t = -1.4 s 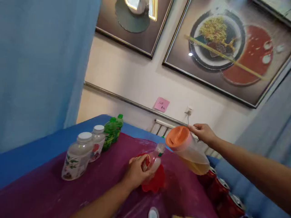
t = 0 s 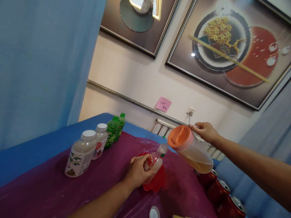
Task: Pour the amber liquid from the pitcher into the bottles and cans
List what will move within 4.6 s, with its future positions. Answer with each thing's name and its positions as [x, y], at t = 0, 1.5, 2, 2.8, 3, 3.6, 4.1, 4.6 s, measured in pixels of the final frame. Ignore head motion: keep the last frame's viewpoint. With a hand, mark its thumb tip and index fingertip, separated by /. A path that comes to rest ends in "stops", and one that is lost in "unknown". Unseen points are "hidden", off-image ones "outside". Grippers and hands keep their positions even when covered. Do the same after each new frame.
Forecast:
right hand: [187, 126]/[199, 132] [190, 124]/[203, 131] [190, 125]/[202, 131] [190, 124]/[203, 131] [191, 124]/[204, 131] stops

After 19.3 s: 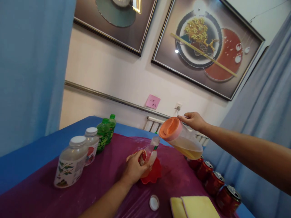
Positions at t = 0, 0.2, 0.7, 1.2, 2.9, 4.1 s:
clear pitcher with orange lid: [181, 139] [181, 139] [181, 139] [180, 138] [189, 152] [189, 152]
left hand: [149, 164]/[146, 152] [149, 164]/[146, 153] [149, 164]/[146, 153] [149, 163]/[146, 154] [149, 158]/[144, 149] [149, 163]/[144, 152]

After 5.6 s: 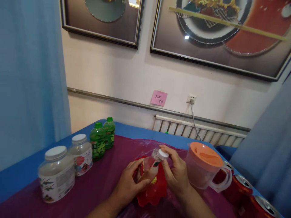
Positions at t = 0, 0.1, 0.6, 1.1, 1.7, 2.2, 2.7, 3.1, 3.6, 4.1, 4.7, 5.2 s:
white bottle cap: [163, 154] [165, 153] [166, 154] [164, 152] [164, 157] [161, 155] [162, 156] [160, 155] [159, 154] [159, 155] [160, 153] [155, 146]
left hand: [148, 179]/[146, 160] [148, 180]/[146, 160] [150, 182]/[148, 161] [150, 183]/[148, 163] [151, 189]/[150, 165] [150, 188]/[148, 164] [151, 188]/[148, 164] [150, 186]/[148, 163] [150, 185]/[147, 163] [149, 181]/[146, 161] [150, 177]/[145, 159] [147, 173]/[142, 156]
right hand: [164, 158]/[162, 149] [168, 156]/[164, 148] [166, 159]/[161, 146] [164, 159]/[161, 145] [159, 163]/[162, 152] [165, 160]/[161, 148] [166, 159]/[165, 146] [168, 157]/[164, 145] [163, 161]/[164, 145] [158, 162]/[162, 152] [171, 164]/[173, 146] [226, 160]/[223, 172]

